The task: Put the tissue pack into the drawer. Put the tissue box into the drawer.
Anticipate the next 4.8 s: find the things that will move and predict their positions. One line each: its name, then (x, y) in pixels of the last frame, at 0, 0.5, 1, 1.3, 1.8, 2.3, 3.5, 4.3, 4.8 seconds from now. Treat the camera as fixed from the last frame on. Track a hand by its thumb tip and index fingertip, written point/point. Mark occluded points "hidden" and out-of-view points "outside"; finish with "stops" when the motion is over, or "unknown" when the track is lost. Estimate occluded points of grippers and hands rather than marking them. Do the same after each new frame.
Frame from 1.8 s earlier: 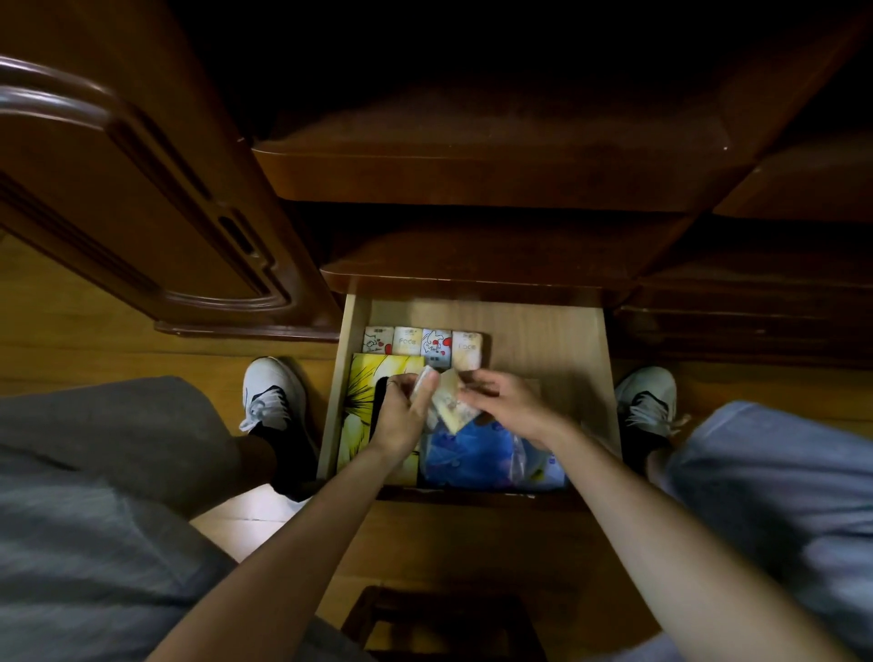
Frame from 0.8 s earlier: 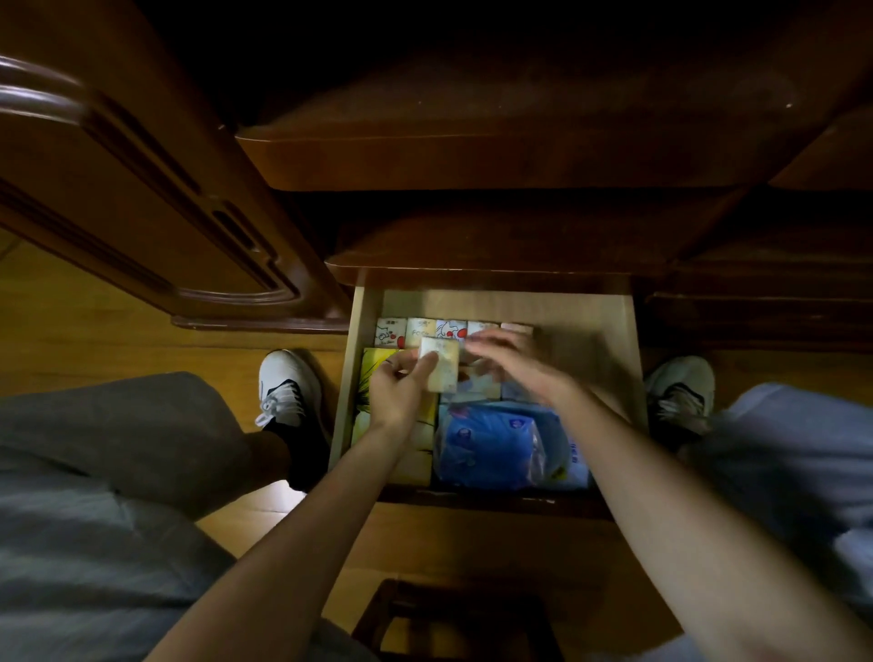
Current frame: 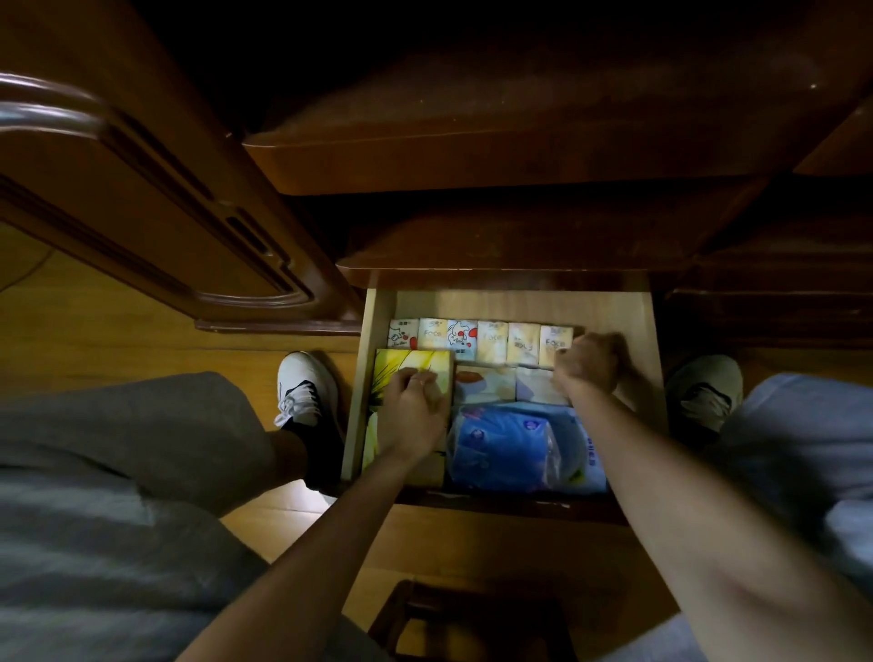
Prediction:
pale yellow soft tissue pack: hidden hidden outside outside outside outside hidden (534, 397) (506, 455)
blue floral tissue box: hidden hidden outside outside outside outside hidden (405, 387) (420, 381)
left hand: (442, 397)/(432, 373) (449, 400)/(432, 377) (401, 89)/(431, 50) outside outside outside unknown
right hand: (563, 356)/(589, 350) (553, 356)/(571, 350) outside outside outside outside outside (571, 395)/(555, 378) (506, 454)/(510, 394)

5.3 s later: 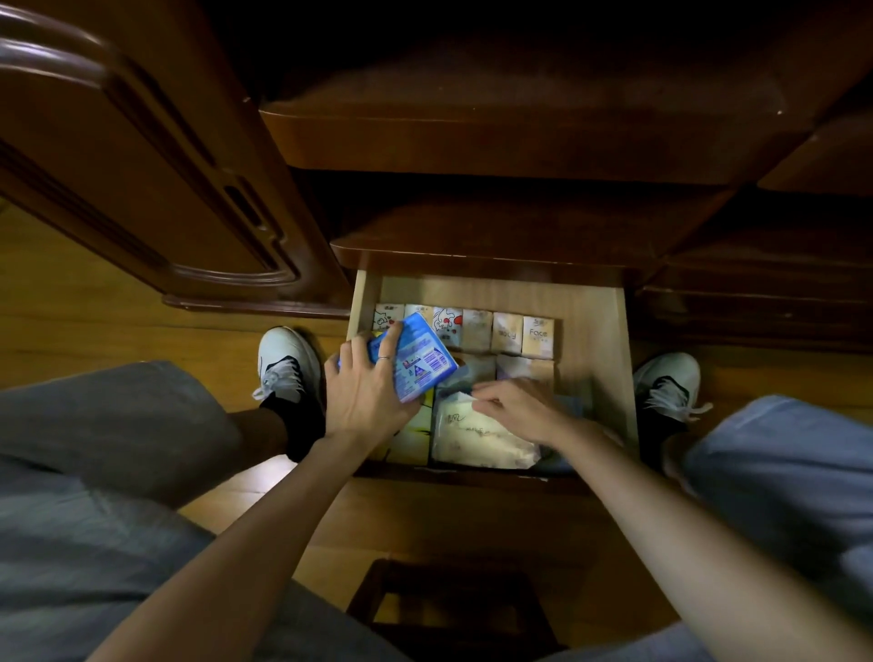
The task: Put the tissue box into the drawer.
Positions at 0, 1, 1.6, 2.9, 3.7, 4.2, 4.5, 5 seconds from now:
pale yellow soft tissue pack: (482, 434) (468, 357) stops
blue floral tissue box: (416, 356) (409, 335) (423, 318) (479, 388) (564, 395) (439, 339) (415, 308) (405, 286)
left hand: (425, 393)/(390, 323) (422, 375)/(379, 303) (438, 357)/(385, 286) (486, 353)/(487, 360) (478, 420)/(481, 380) (430, 322)/(420, 345) (369, 328)/(349, 314) (385, 364)/(349, 321)
right hand: (472, 405)/(477, 419) (461, 362)/(468, 313) (485, 328)/(491, 291) (512, 368)/(520, 341) (560, 380)/(591, 351) (436, 335)/(434, 343) (421, 305)/(435, 310) (405, 287)/(429, 289)

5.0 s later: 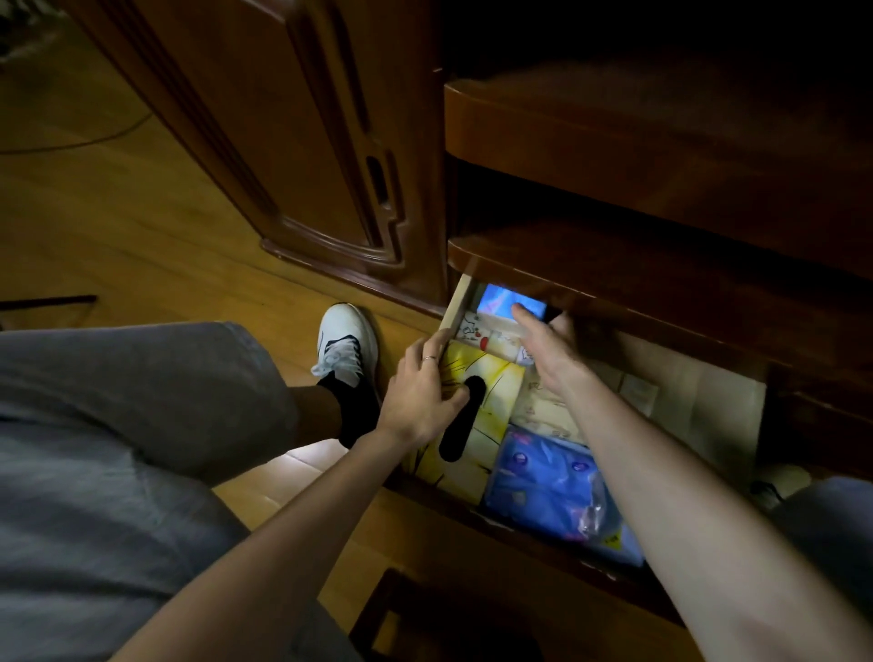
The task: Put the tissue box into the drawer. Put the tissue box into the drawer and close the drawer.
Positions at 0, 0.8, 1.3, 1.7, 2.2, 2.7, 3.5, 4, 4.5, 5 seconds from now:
blue floral tissue box: (511, 306) (582, 333) (546, 319) (513, 307) stops
right hand: (509, 305)/(530, 312) (611, 334)/(635, 351) (556, 313)/(571, 333) (521, 313)/(540, 319) (555, 366)/(563, 351) unknown

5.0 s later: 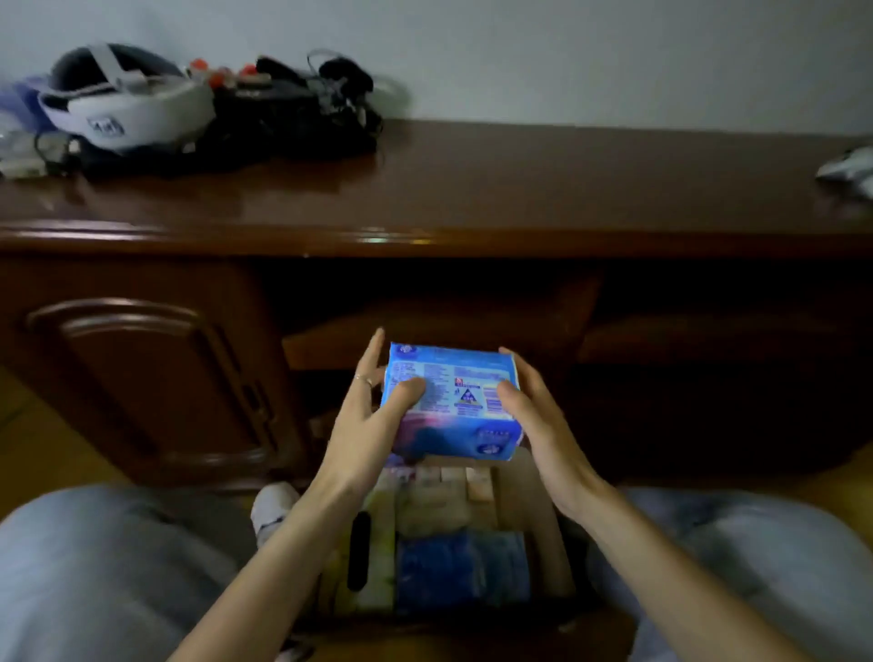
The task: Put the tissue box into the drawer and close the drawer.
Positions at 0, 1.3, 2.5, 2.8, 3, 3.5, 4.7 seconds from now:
blue floral tissue box: (453, 401) (437, 449) stops
wooden drawer: (443, 539) (443, 539) (443, 539) (443, 539) (443, 539) (443, 539) (435, 501)
left hand: (420, 381)/(383, 329) (409, 535)/(382, 482) (406, 535)/(383, 482) (406, 537)/(383, 481) (406, 535)/(384, 481) (408, 537)/(384, 482) (370, 581)/(380, 555)
right hand: (495, 391)/(500, 349) (446, 436)/(459, 449) (437, 448)/(458, 443) (434, 436)/(458, 446) (432, 443)/(454, 447) (436, 446)/(459, 439) (507, 578)/(501, 562)

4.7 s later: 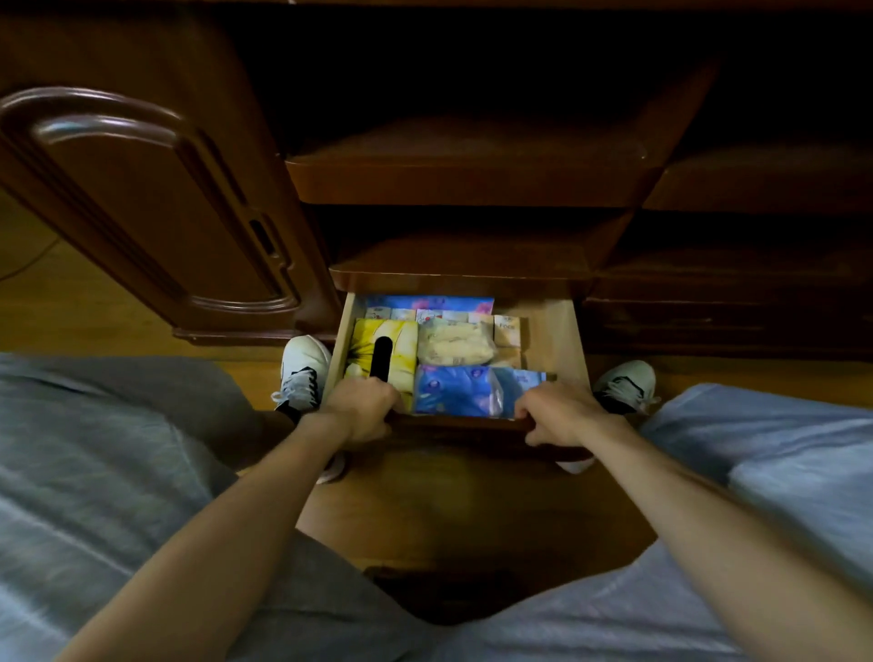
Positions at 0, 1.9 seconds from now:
wooden drawer: (458, 362) (455, 297)
left hand: (390, 426)/(401, 406) (392, 303)/(361, 295)
right hand: (527, 436)/(522, 421) (506, 316)/(562, 306)

